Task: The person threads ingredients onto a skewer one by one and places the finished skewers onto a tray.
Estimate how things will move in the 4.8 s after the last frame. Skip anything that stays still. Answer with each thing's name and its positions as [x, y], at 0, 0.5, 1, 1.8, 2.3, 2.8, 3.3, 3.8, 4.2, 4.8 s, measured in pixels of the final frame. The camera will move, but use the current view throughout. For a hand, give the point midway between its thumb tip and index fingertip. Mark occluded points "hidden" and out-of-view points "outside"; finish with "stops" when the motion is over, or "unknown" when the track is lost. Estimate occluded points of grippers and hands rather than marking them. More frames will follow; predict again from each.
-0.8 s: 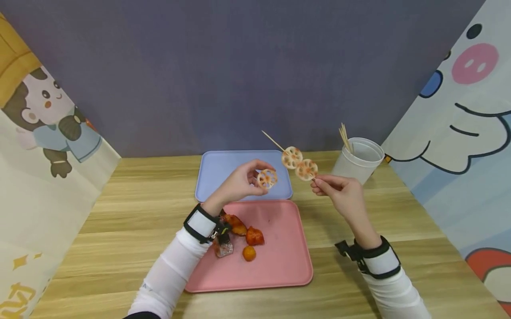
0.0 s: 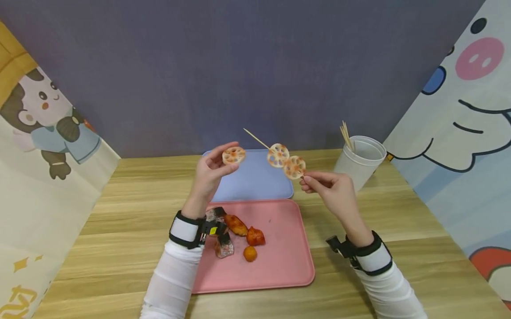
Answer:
wooden skewer with lotus root slices: [279, 157] [271, 163] [267, 171] [265, 174] stops
lotus root slice: [234, 155] [218, 149] [212, 147] [209, 144] [213, 144] [216, 146] [219, 147] [225, 150] [229, 153] [231, 155]
left hand: [238, 154] [223, 146] [217, 143] [213, 143] [216, 144] [219, 145] [222, 147] [230, 150] [233, 152] [234, 157]
right hand: [307, 177] [302, 183] [300, 191] [297, 192] stops

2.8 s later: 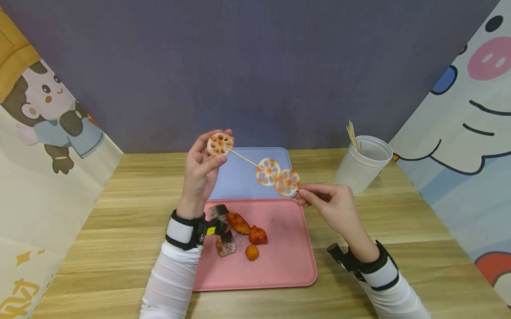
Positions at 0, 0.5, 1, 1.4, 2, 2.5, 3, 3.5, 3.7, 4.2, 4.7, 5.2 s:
wooden skewer with lotus root slices: [270, 173] [270, 173] [270, 173] [269, 174] [270, 174] [269, 174] [269, 173] [268, 174] [269, 174] [270, 173] [270, 170] [286, 157]
lotus root slice: [220, 144] [223, 145] [230, 148] [233, 151] [235, 153] [250, 160] [250, 161] [250, 161] [251, 161] [252, 160] [253, 157] [279, 141]
left hand: [224, 143] [227, 145] [235, 148] [237, 151] [239, 155] [252, 164] [253, 164] [253, 164] [253, 165] [254, 163] [249, 157] [203, 166]
right hand: [303, 192] [303, 193] [303, 194] [302, 194] [300, 192] [298, 192] [297, 190] [296, 191] [296, 191] [296, 190] [297, 189] [298, 182]

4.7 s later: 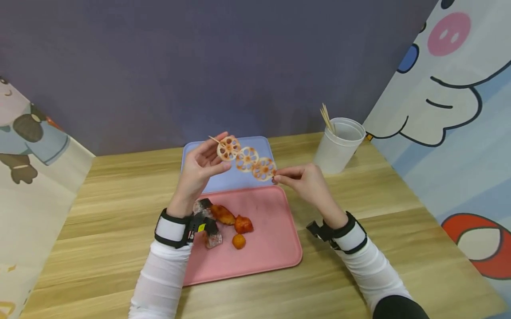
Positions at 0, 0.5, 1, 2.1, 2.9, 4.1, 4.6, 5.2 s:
wooden skewer with lotus root slices: [248, 159] [264, 146] [262, 151] [258, 160] stops
lotus root slice: [229, 148] [256, 131] [258, 139] [254, 150] stops
left hand: [226, 149] [180, 162] [153, 175] [138, 178] [157, 169] [194, 155] [194, 154] [206, 147]
right hand: [277, 177] [278, 170] [272, 170] [266, 178] [297, 144] [339, 124] [343, 121] [364, 115]

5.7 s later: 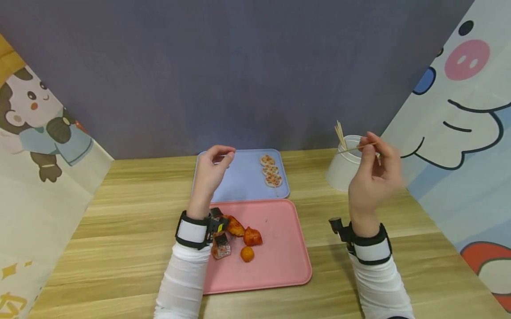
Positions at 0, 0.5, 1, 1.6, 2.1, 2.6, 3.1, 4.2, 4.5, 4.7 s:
wooden skewer: [349, 150] [287, 170] [283, 169] [281, 171] [260, 154] [257, 158] [257, 158] [285, 169] [291, 166] [292, 165]
left hand: [235, 152] [254, 157] [275, 171] [277, 177] [267, 163] [264, 161] [264, 160] [255, 225] [256, 241] [256, 241]
right hand: [372, 139] [318, 151] [303, 156] [301, 155] [291, 166] [286, 188] [290, 192] [318, 192] [324, 190] [326, 189]

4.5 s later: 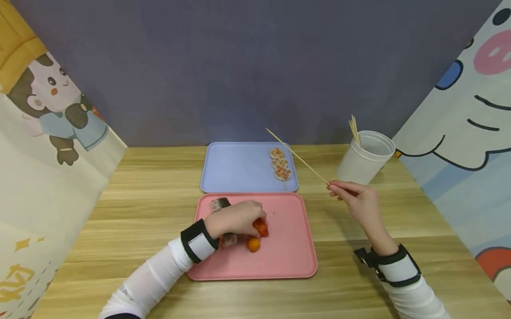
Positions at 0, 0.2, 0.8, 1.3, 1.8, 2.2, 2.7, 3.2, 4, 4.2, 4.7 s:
wooden skewer: [302, 160] [303, 160] [307, 156] [308, 150] [302, 152] [295, 150] [291, 166] [283, 172] stops
red-orange chicken chunk: [260, 228] [261, 228] [260, 220] [255, 183] [245, 156] [238, 143] [225, 135] [219, 132] [220, 133] [221, 134] [229, 139]
left hand: [263, 233] [263, 234] [265, 226] [261, 186] [247, 157] [237, 140] [224, 128] [216, 125] [218, 126] [219, 126] [230, 131]
right hand: [335, 186] [336, 185] [340, 184] [340, 179] [336, 179] [331, 178] [329, 190] [325, 196] stops

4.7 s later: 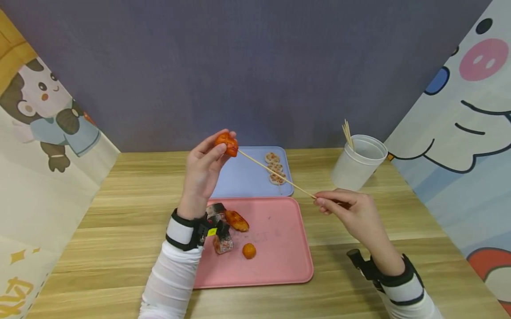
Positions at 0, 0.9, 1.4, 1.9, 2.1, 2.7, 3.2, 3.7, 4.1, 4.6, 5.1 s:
wooden skewer: [279, 176] [281, 174] [283, 175] [283, 176] [283, 177] [283, 175] [284, 175] [284, 173] [295, 168] [310, 173] [316, 174]
red-orange chicken chunk: [227, 144] [260, 160] [274, 172] [279, 176] [284, 181] [293, 188] [297, 192] [296, 189] [310, 186] [326, 190] [330, 189]
left hand: [227, 136] [261, 156] [277, 165] [283, 171] [289, 176] [299, 184] [302, 188] [300, 187] [267, 187] [249, 216] [239, 224]
right hand: [321, 200] [315, 198] [313, 199] [312, 201] [311, 201] [311, 202] [310, 201] [310, 199] [325, 195] [340, 198] [345, 196]

